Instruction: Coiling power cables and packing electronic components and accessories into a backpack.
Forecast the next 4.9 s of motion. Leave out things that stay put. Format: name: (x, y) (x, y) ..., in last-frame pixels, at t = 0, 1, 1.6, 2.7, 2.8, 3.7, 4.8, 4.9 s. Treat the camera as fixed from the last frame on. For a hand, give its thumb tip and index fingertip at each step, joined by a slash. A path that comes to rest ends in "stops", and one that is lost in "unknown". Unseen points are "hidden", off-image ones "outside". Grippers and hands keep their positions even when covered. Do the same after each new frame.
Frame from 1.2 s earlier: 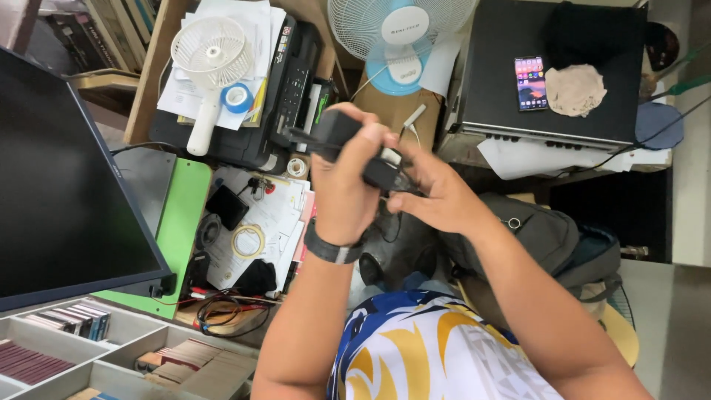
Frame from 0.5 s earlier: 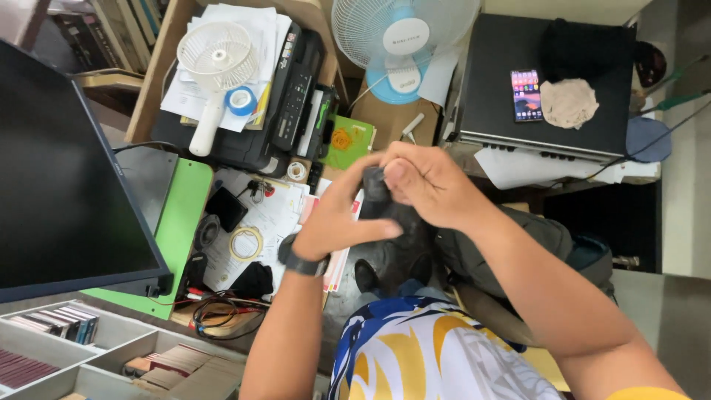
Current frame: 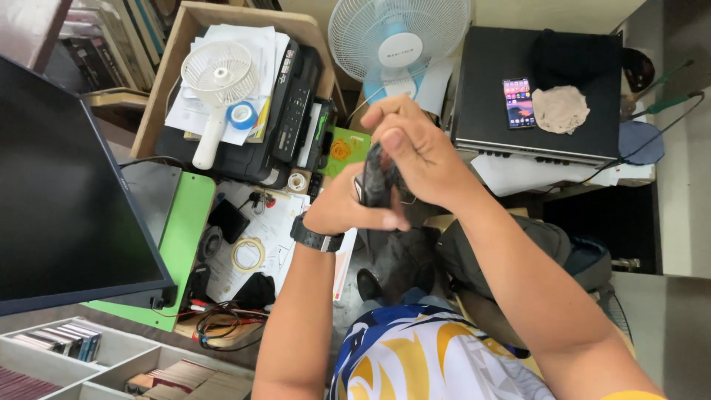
black power adapter with cable: (377, 181) (330, 165) (367, 159) (295, 123) (310, 127) (359, 167) (369, 192) (354, 182)
left hand: (397, 227)/(401, 200) (357, 186)/(334, 170) (405, 178)/(384, 161) (335, 131)/(303, 108) (366, 131)/(329, 101) (368, 178)/(365, 156) (398, 214)/(385, 191) (384, 199)/(375, 181)
right hand: (388, 136)/(375, 151) (403, 205)/(387, 196) (374, 131)/(380, 125) (396, 235)/(386, 196) (380, 244)/(366, 180) (391, 195)/(386, 175) (386, 176)/(377, 146) (408, 192)/(388, 142)

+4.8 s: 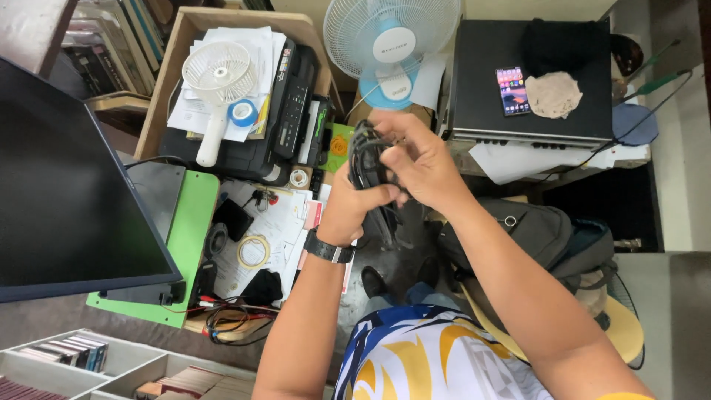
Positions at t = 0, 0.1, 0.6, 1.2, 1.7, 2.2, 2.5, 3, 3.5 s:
black power adapter with cable: (370, 169) (355, 161) (295, 177) (270, 185) (261, 179) (283, 154) (325, 168) (308, 177) (335, 156)
left hand: (399, 190)/(385, 169) (385, 176)/(375, 160) (292, 147)/(288, 139) (258, 154)/(259, 157) (242, 156)/(228, 164) (312, 166)/(286, 146) (348, 195)/(340, 168) (337, 188)/(332, 177) (362, 161)/(337, 124)
right hand: (386, 149)/(375, 122) (408, 163)/(386, 120) (406, 230)/(398, 223) (403, 241)/(409, 238) (355, 220)/(349, 196) (379, 203)/(360, 198) (346, 171)/(349, 160) (354, 163)/(346, 152) (346, 142)/(346, 137)

